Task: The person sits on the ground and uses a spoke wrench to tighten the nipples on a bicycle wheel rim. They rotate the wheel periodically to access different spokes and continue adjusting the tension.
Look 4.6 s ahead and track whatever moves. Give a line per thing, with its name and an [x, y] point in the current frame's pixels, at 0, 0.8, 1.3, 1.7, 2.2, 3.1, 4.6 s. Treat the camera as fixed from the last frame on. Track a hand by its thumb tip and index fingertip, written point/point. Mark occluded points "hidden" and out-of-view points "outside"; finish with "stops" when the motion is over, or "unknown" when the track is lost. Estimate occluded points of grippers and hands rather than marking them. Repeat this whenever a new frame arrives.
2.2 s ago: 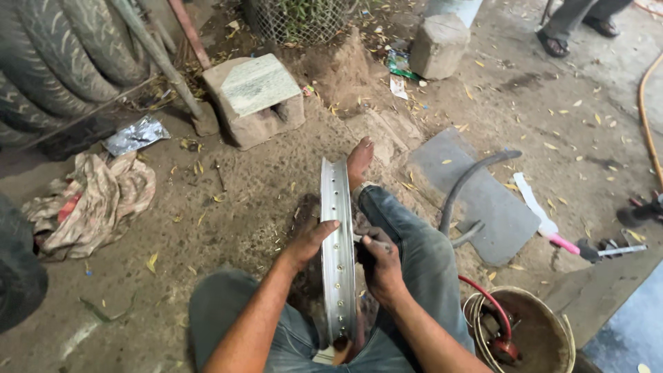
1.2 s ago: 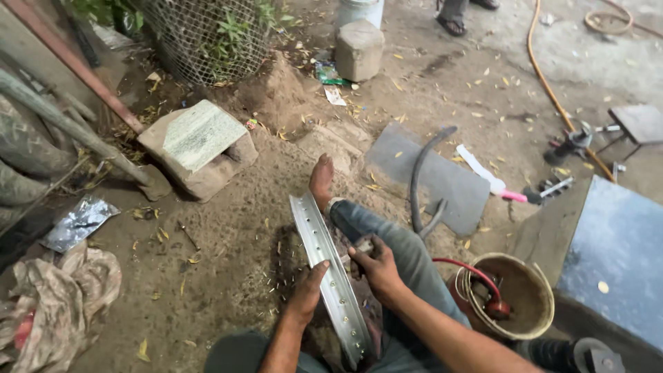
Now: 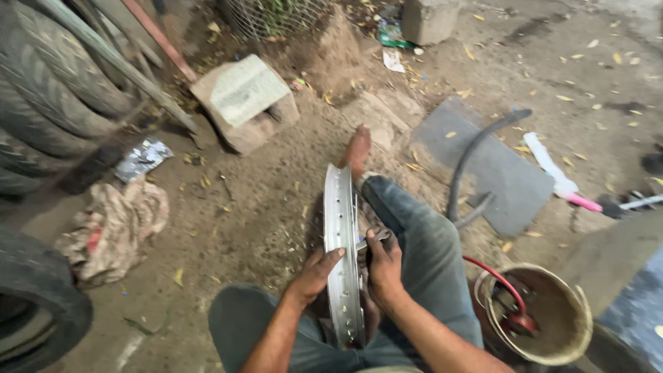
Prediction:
silver spoked wheel rim with hub: [345, 257] [330, 261] [333, 251] [335, 252] [331, 248] [333, 242] [334, 251]
small metal spoke wrench: [371, 240] [362, 256] [357, 265] hidden hidden hidden [354, 235]
left hand: [339, 249]/[346, 246] [312, 263]/[322, 260] [316, 262]/[327, 259] [320, 258]/[327, 256] stops
right hand: [370, 230]/[368, 230] [318, 242]/[309, 238] [346, 264]/[350, 260] [336, 240]/[331, 231] [336, 235]/[336, 233] [330, 232]/[326, 226] [344, 239]/[346, 238]

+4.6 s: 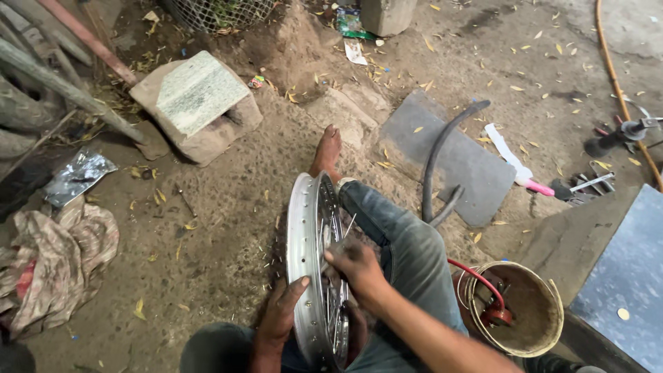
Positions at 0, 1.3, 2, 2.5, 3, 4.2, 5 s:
left hand: [301, 280]/[310, 273] [300, 277]/[299, 264] [298, 276]/[299, 262] [295, 276]/[299, 262] [287, 283]/[284, 267] [302, 290]/[298, 275] [304, 289]/[299, 275]
right hand: [327, 258]/[329, 256] [332, 256]/[330, 257] [319, 284]/[307, 281] [316, 281]/[311, 283] [310, 285]/[301, 281] [314, 282]/[300, 279] [310, 278]/[301, 285]

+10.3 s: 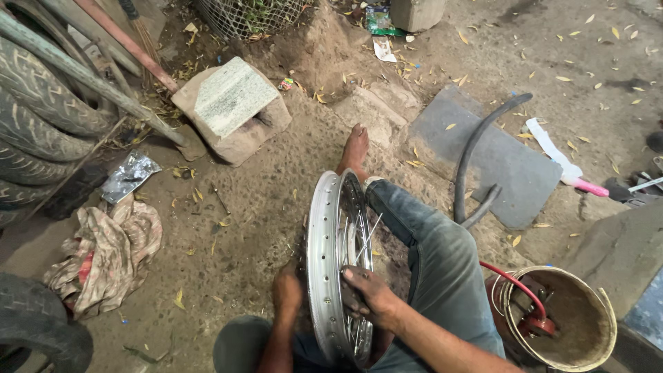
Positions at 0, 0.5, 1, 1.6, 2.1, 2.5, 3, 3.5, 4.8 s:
left hand: [293, 265]/[295, 259] [298, 272]/[299, 261] [317, 304]/[326, 293] [324, 282]/[330, 279] [324, 295]/[323, 283] [324, 294]/[324, 286] [325, 296]/[327, 292] [325, 297]/[329, 287] [326, 297]/[331, 286]
right hand: [344, 270]/[346, 287] [354, 261]/[352, 238] [354, 261]/[358, 237] [376, 253]/[374, 269] [368, 248]/[364, 272] [355, 256]/[349, 271] [354, 287]/[350, 288] [357, 302]/[355, 303] [339, 263]/[336, 261]

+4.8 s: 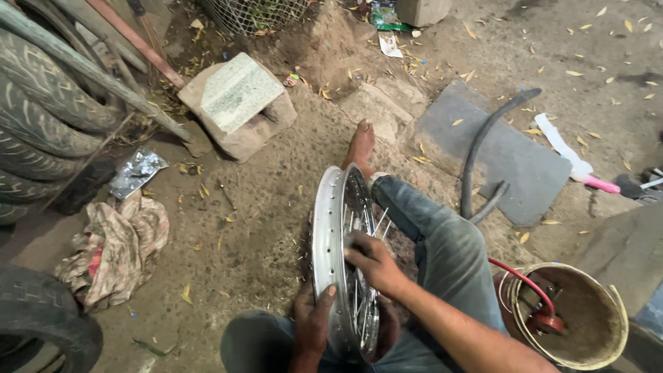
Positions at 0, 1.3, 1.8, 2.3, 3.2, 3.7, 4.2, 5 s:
silver spoked wheel rim with hub: [345, 264] [350, 260] [349, 251] [350, 252] [347, 253] [344, 256] [341, 258] [349, 249]
left hand: [330, 287]/[335, 277] [322, 245]/[338, 238] [319, 233]/[332, 220] [332, 232]/[334, 217] [309, 218]/[327, 217] [326, 234]/[328, 222] [319, 230]/[318, 217] [325, 231]/[321, 226]
right hand: [343, 254]/[341, 251] [356, 314]/[369, 314] [345, 308]/[355, 309] [347, 309]/[355, 309] [344, 314]/[348, 310] [341, 319]/[345, 315] stops

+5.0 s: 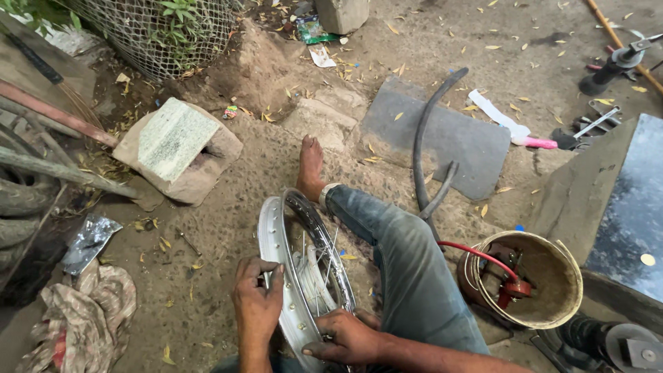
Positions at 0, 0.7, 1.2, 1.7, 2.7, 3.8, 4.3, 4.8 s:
silver spoked wheel rim with hub: [307, 280] [306, 279] [306, 275] [305, 273] [302, 272] stops
right hand: [308, 355]/[314, 346] [315, 285]/[325, 291] [310, 276]/[329, 279] [311, 283]/[318, 277] stops

